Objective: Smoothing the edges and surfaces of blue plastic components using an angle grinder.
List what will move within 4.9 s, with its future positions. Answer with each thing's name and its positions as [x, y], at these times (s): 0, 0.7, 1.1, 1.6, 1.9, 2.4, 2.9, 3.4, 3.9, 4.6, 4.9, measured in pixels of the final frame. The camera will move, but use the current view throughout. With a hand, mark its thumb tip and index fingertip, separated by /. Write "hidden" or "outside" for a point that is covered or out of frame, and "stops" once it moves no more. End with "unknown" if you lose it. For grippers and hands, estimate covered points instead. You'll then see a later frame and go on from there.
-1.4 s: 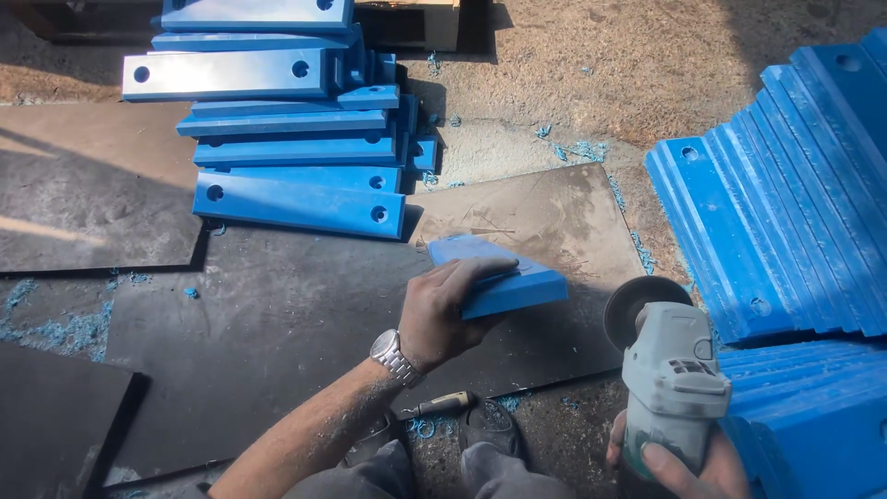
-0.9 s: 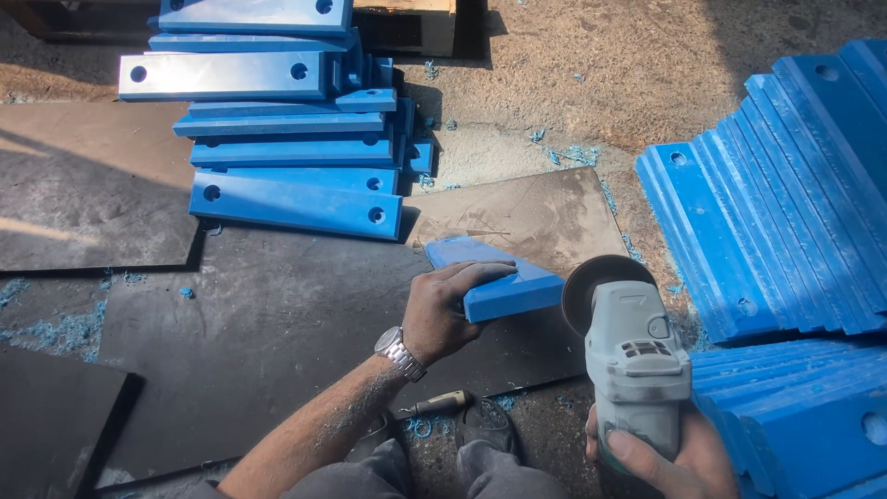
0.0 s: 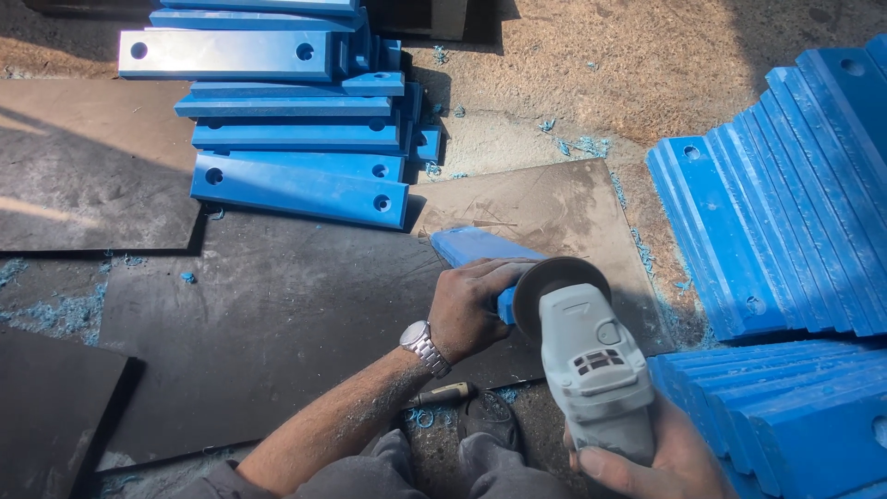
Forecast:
blue plastic bar: [492, 263] [514, 271] [518, 270] [499, 222] [489, 208] [440, 311] [447, 319] stops
gray angle grinder: [593, 374] [646, 406] [662, 406] [683, 385] [668, 372] [642, 360] [616, 337] [618, 334] [532, 332] [517, 334] [594, 329]
left hand: [533, 312]/[538, 268] [535, 317]/[549, 268] [542, 322]/[555, 269] [454, 241]/[454, 204] [429, 254]/[428, 218] [484, 313]/[486, 295] [405, 335]/[402, 316] [402, 335]/[399, 323] stops
right hand: [597, 453]/[594, 381] [665, 464]/[656, 393] [681, 467]/[669, 407] [694, 416]/[676, 383] [655, 405]/[652, 371] [627, 380]/[626, 364] [595, 342]/[604, 336] [595, 336]/[604, 329] [516, 348]/[528, 330] [506, 353]/[517, 333] [573, 335]/[581, 331]

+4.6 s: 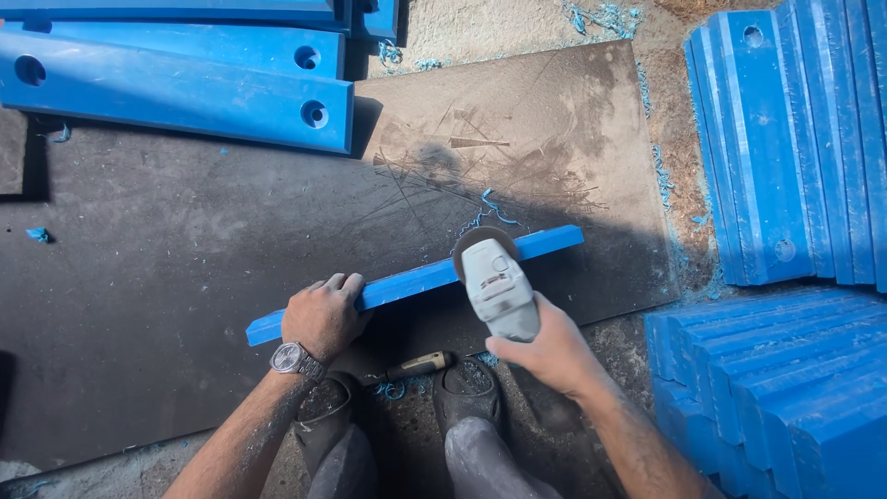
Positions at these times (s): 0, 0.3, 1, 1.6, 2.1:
blue plastic bar: [416, 283] [420, 279] [468, 257] [473, 254] [466, 260]
gray angle grinder: [509, 312] [603, 301] [621, 297] [480, 321] [452, 321]
left hand: [364, 305]/[353, 289] [364, 304]/[353, 289] [345, 306]/[351, 278] [328, 313]/[333, 283] [329, 314]/[328, 283]
right hand: [495, 342]/[508, 306] [579, 311]/[584, 296] [601, 305]/[602, 296] [459, 355]/[471, 318] [434, 353]/[446, 314]

